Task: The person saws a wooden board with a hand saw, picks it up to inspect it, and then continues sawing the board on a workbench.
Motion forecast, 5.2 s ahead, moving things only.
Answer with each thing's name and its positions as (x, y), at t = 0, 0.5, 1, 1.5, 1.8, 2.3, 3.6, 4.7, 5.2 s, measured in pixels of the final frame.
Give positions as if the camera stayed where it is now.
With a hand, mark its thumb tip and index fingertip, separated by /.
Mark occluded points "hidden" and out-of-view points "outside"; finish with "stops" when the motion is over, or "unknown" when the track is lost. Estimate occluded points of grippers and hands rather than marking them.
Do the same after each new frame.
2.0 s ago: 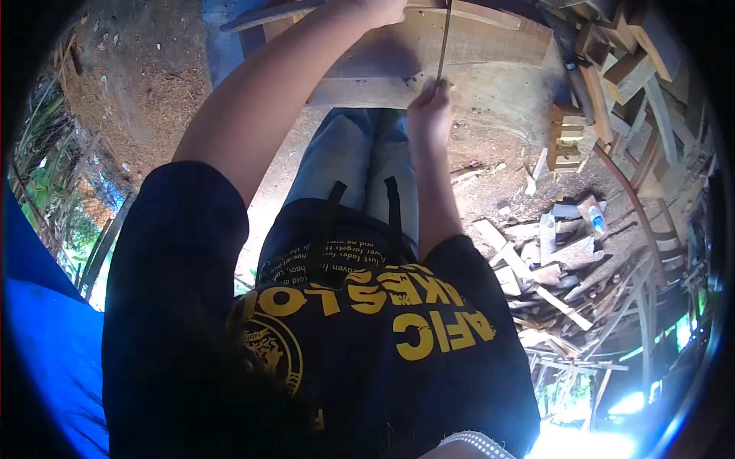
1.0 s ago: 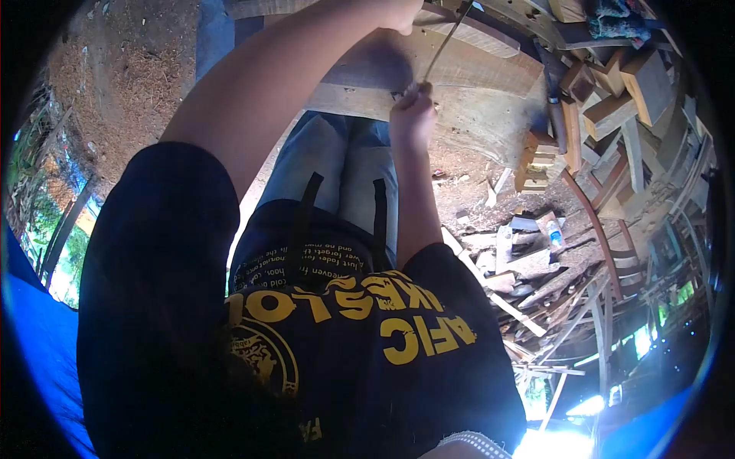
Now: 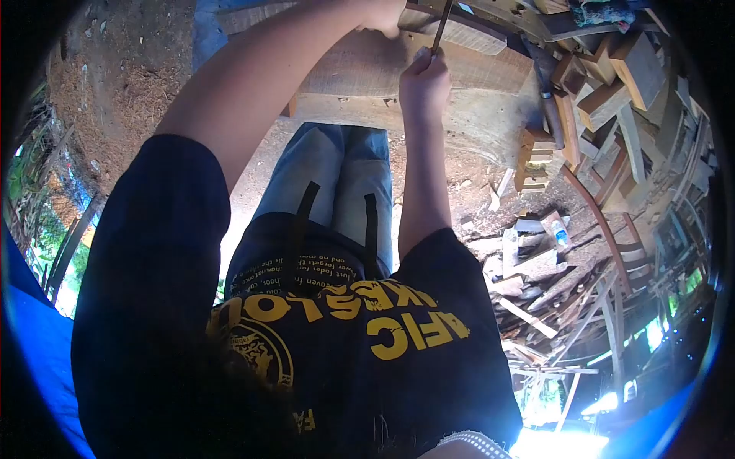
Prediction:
hand saw: (444, 16) (438, 31) (437, 32) (436, 22) (431, 50) (432, 37) (438, 23) (434, 76) (431, 92)
long narrow wooden board: (404, 17) (386, 15) (380, 10) (379, 7) (377, 6) (372, 7) (373, 5) (371, 13) (367, 18)
right hand: (424, 53)/(423, 59) (415, 77)/(415, 79) (415, 79)/(413, 78) (416, 74)/(415, 77) (412, 99)/(411, 98) (413, 90)/(411, 92) (419, 77)/(417, 79) (414, 130)/(411, 132) (411, 150)/(416, 141)

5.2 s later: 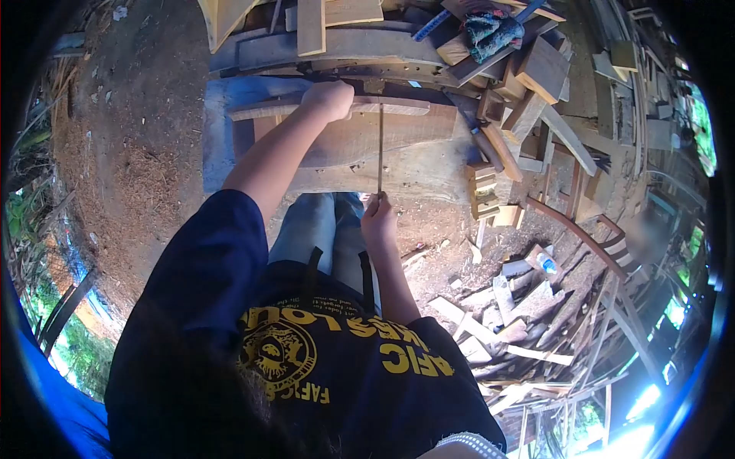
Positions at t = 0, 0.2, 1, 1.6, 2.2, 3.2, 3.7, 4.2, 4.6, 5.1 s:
hand saw: (381, 151) (386, 136) (381, 116) (380, 110) (381, 117) (381, 123) (380, 128) (385, 141) (385, 144) (383, 158)
right hand: (374, 197)/(377, 192) (382, 181)/(384, 179) (376, 157)/(378, 158) (377, 151)/(378, 153) (376, 160)/(378, 162) (376, 163)/(376, 164) (374, 169)/(373, 170) (384, 182)/(384, 188) (386, 185)/(388, 190) (384, 201)/(385, 204)

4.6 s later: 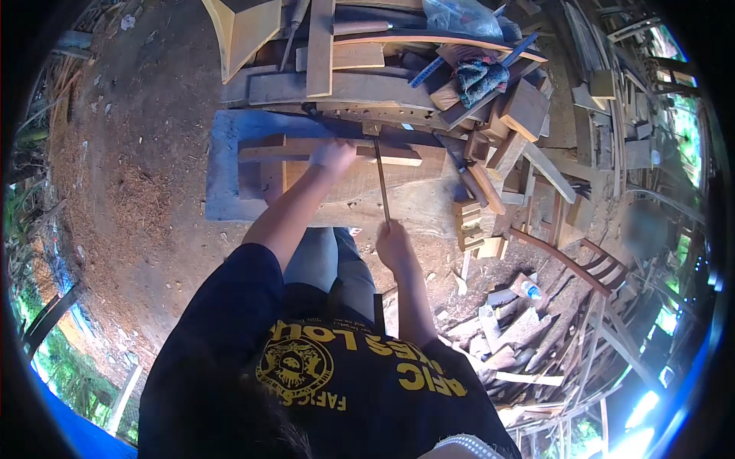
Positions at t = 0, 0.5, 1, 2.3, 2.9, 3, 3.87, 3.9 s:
hand saw: (382, 184) (381, 196) (380, 192) (373, 163) stops
long narrow wooden board: (330, 153) (329, 155) (329, 153) (326, 162) (317, 164) (318, 165) (326, 168) (327, 169)
left hand: (345, 145)/(345, 135) (347, 159)/(347, 145) (351, 170)/(346, 152) (339, 181)/(344, 151) (281, 184)/(281, 150) (283, 186)/(282, 152) (301, 186)/(296, 152) (304, 185)/(300, 152)
right hand: (384, 221)/(384, 226) (381, 236)/(381, 239) (374, 231)/(375, 232) (370, 197)/(371, 198) stops

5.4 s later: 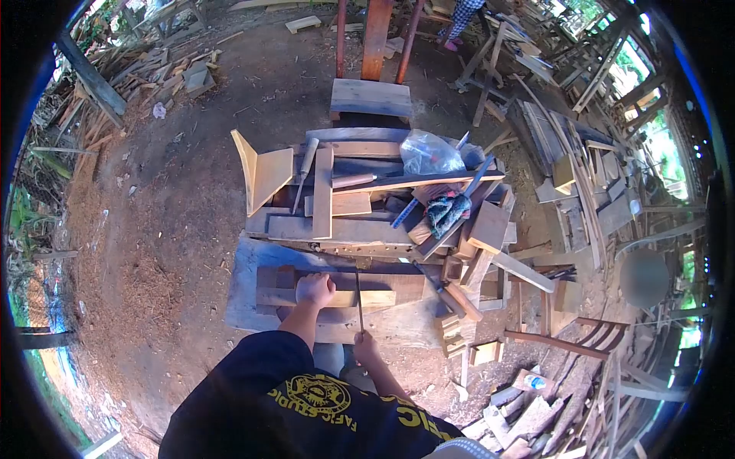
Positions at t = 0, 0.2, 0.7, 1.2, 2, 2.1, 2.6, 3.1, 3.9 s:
hand saw: (359, 303) (359, 292) (361, 303) (360, 300) (358, 288) (359, 293) (359, 303) (360, 305) (359, 291)
right hand: (357, 330)/(356, 332) (359, 324)/(359, 329) (363, 330)/(363, 338) (359, 332)/(362, 332) (356, 317)/(358, 315) (359, 323)/(358, 324) (357, 333)/(357, 333) (356, 335)/(357, 335) (354, 321)/(355, 321)

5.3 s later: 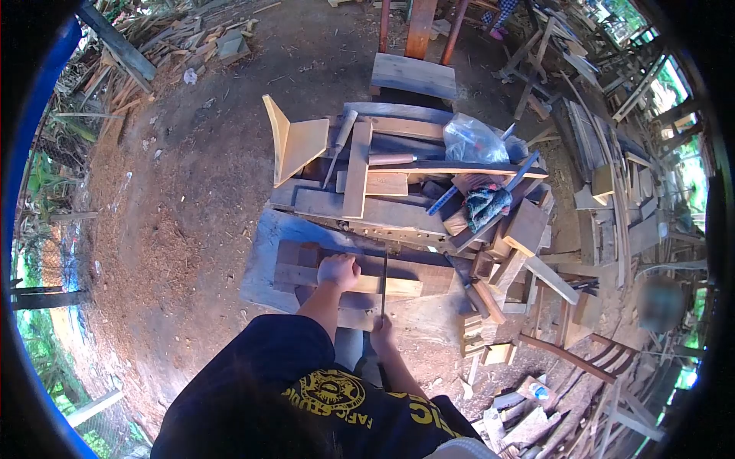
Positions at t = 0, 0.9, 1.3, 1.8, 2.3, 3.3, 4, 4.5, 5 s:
hand saw: (385, 287) (385, 278) (384, 272) (384, 278) (384, 284) (382, 307) (383, 289) (383, 296) (382, 308)
right hand: (377, 315)/(376, 315) (379, 310)/(379, 311) (380, 299)/(379, 300) (380, 307)/(379, 311) (378, 314)/(376, 317) (376, 335)/(376, 336) (377, 320)/(378, 322) (378, 325)/(379, 325) (377, 335)/(377, 334)

